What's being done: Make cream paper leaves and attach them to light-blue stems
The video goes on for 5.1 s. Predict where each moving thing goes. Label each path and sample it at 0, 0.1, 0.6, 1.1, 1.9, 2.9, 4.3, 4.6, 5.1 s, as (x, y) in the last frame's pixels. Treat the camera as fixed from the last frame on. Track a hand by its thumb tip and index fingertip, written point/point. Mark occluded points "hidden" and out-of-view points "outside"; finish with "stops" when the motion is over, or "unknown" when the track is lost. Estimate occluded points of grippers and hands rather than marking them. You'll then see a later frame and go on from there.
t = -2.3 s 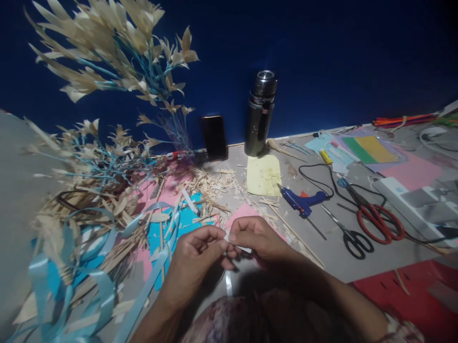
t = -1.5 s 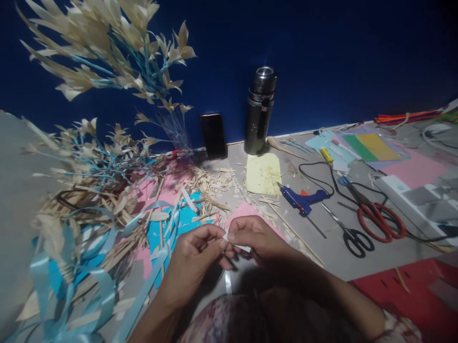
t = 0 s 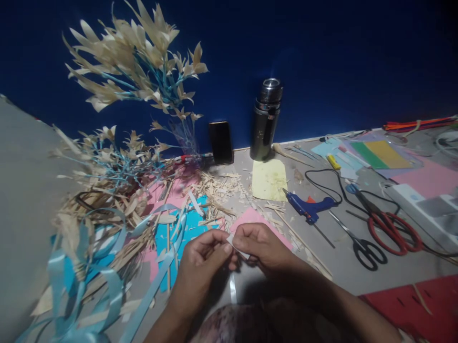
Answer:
white tape backing strip: (235, 245) (234, 244) (225, 245) (229, 237) (232, 242) (235, 240) (230, 243) (231, 245) (233, 248)
left hand: (234, 243)/(232, 246) (237, 243)/(233, 247) (223, 230)/(218, 242) (235, 239)/(234, 243) (228, 242)/(237, 249) (232, 242)/(241, 249) (228, 242)/(231, 249) (226, 242)/(231, 251) (229, 245)/(236, 254)
right hand: (231, 240)/(238, 253) (231, 239)/(237, 252) (246, 230)/(244, 238) (240, 237)/(231, 242) (240, 235)/(235, 244) (247, 236)/(241, 245) (241, 242)/(236, 249) (238, 239)/(233, 247) (245, 244)/(239, 251)

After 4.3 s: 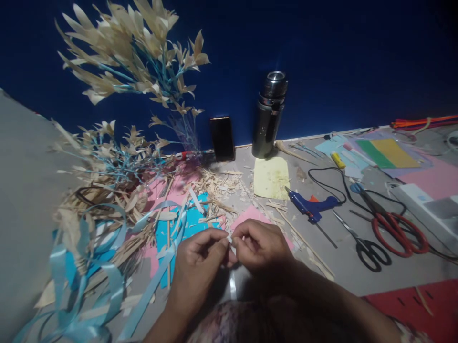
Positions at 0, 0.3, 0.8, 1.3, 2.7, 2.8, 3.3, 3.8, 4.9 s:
white tape backing strip: (230, 242) (231, 243) (233, 247) (233, 245) (232, 246) (232, 247) (232, 248) (235, 252) (235, 244)

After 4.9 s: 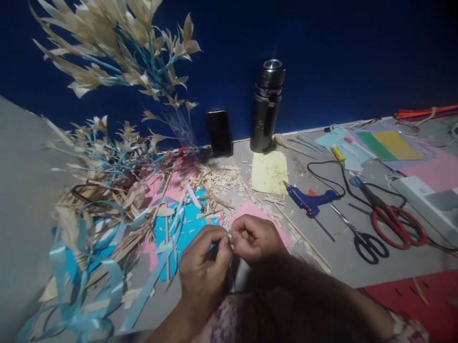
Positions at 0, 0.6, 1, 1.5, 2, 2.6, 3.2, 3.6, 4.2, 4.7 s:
white tape backing strip: (230, 239) (229, 241) (226, 244) (224, 243) (219, 247) (219, 237) (225, 242) (227, 241) (224, 239) (223, 239)
left hand: (225, 236)/(231, 245) (223, 235)/(228, 247) (227, 244)/(225, 254) (226, 242)/(222, 250) (218, 242)/(214, 249) (215, 238)/(218, 248) (221, 244)/(229, 247) (225, 242)/(230, 250) (224, 239)/(227, 251) (220, 239)/(227, 251)
right hand: (236, 239)/(234, 242) (237, 237)/(233, 242) (236, 238)/(230, 247) (235, 240)/(230, 246) (231, 242)/(222, 244) (231, 243)/(222, 250) (237, 238)/(232, 249) (235, 243)/(233, 246) (231, 242)/(231, 245) (228, 240)/(229, 241)

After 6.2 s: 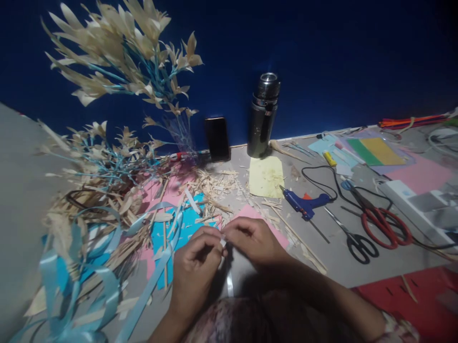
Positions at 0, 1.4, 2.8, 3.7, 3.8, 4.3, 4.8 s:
white tape backing strip: (223, 244) (229, 238) (210, 247) (180, 240) stops
translucent adhesive tape piece: hidden hidden (231, 227) (277, 213) (283, 235) (278, 228) (254, 214)
small cream paper flower: hidden hidden hidden (242, 225) (242, 225) (246, 220) (230, 218)
left hand: (221, 243)/(223, 257) (228, 241)/(227, 250) (204, 250)/(205, 263) (202, 246)/(205, 252) (216, 239)/(218, 247) (238, 221)/(238, 227) (233, 219)/(225, 224)
right hand: (227, 231)/(224, 239) (231, 231)/(231, 237) (238, 219)/(245, 226) (290, 209)/(294, 220) (302, 216)/(305, 226) (289, 220)/(291, 231) (263, 209)/(267, 221)

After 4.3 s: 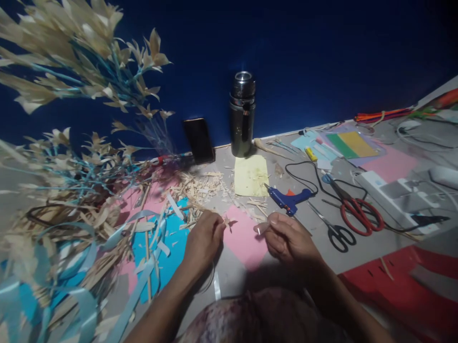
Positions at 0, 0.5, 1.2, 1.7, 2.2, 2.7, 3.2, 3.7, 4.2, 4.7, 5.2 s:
translucent adhesive tape piece: (260, 229) (234, 218) (223, 217) (222, 224) (223, 229) (220, 222) (221, 222) (218, 226) (211, 227) hidden hidden
small cream paper flower: (229, 223) (206, 225) (217, 248) (221, 245) (216, 244) (211, 232) (209, 227) (205, 228) (197, 233) (194, 230) (192, 234)
left hand: (222, 224)/(223, 230) (212, 225)/(206, 231) (218, 242)/(219, 247) (214, 243)/(219, 247) (209, 239)/(212, 245) (209, 233)/(205, 235) (205, 231)/(207, 227) (203, 233)/(205, 234) (197, 229)/(197, 233) (203, 223)/(200, 229) (204, 233)/(192, 241)
right hand: (269, 220)/(273, 231) (242, 212)/(248, 224) (234, 215)/(238, 225) (234, 221)/(235, 228) (235, 223)/(234, 231) (229, 224)/(230, 232) (226, 221)/(229, 230) (224, 223)/(227, 233) (213, 232)/(215, 237) (212, 237)/(202, 235) (209, 251)/(200, 240)

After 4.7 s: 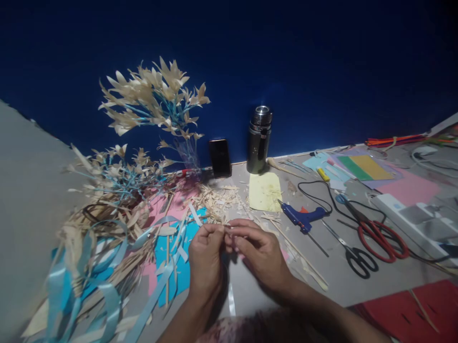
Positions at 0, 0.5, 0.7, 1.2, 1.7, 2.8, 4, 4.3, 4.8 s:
small cream paper flower: (224, 228) (224, 230) (224, 234) (227, 232) (236, 238) (228, 233) (234, 243) (235, 247) (231, 256)
left hand: (226, 226)/(222, 232) (227, 234)/(216, 242) (225, 235)/(212, 241) (223, 238)/(216, 242) (234, 241)/(224, 239) (222, 240)/(213, 243) (238, 249)/(221, 236) (243, 251)/(223, 238) (247, 258)/(225, 237)
right hand: (235, 239)/(227, 236) (233, 250)/(225, 240) (233, 254)/(224, 241) (236, 258)/(227, 243) (243, 257)/(237, 244) (239, 271)/(226, 243) (247, 275)/(238, 251) (249, 266)/(242, 253) (241, 275)/(236, 259)

